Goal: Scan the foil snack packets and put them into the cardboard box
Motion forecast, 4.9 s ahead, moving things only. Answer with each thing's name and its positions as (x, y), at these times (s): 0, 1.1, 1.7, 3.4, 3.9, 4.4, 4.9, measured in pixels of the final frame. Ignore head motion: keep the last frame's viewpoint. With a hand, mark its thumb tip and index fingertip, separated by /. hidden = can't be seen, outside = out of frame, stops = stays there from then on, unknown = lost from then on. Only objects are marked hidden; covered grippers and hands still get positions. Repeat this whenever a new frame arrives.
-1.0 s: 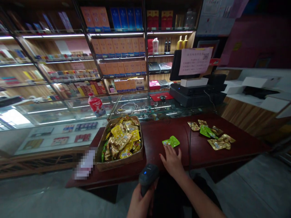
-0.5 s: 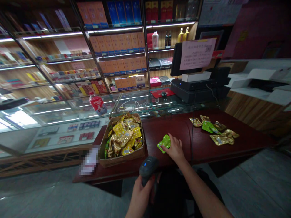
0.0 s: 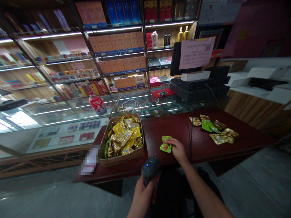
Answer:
black handheld barcode scanner: (150, 168) (149, 165) (153, 164) (151, 154) (151, 153) (147, 160) (150, 161)
green foil snack packet: (166, 144) (167, 135) (166, 135) (128, 123) stops
gold foil snack packet: (196, 121) (196, 121) (196, 121) (193, 120) (161, 139) (164, 143) (165, 143)
left hand: (158, 177)/(154, 182) (156, 173)/(153, 179) (161, 172)/(159, 177) (155, 158)/(154, 162) (155, 158)/(154, 162) (155, 164)/(153, 174) (159, 167)/(155, 177)
right hand: (172, 145)/(166, 144) (170, 143)/(166, 137) (169, 143)/(170, 132) (183, 121)/(190, 119) (164, 143)/(163, 141) (166, 144)/(165, 136) (167, 144)/(165, 138)

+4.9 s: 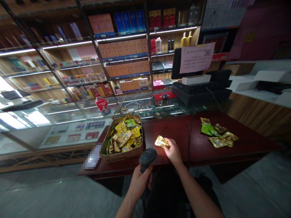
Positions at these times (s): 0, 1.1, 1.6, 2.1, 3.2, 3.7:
black handheld barcode scanner: (147, 158) (148, 153) (149, 152) (147, 150) (147, 149) (157, 140)
gold foil snack packet: (161, 142) (137, 124) hidden hidden hidden hidden
green foil snack packet: (207, 130) (207, 130) (207, 130) hidden (169, 138) (168, 138)
left hand: (154, 164)/(151, 174) (152, 158)/(152, 160) (151, 157)/(151, 162) (151, 153)/(149, 161) (152, 154)/(148, 160) (162, 145)/(160, 151)
right hand: (166, 145)/(164, 139) (145, 125)/(147, 120) (166, 127)/(170, 124) unknown

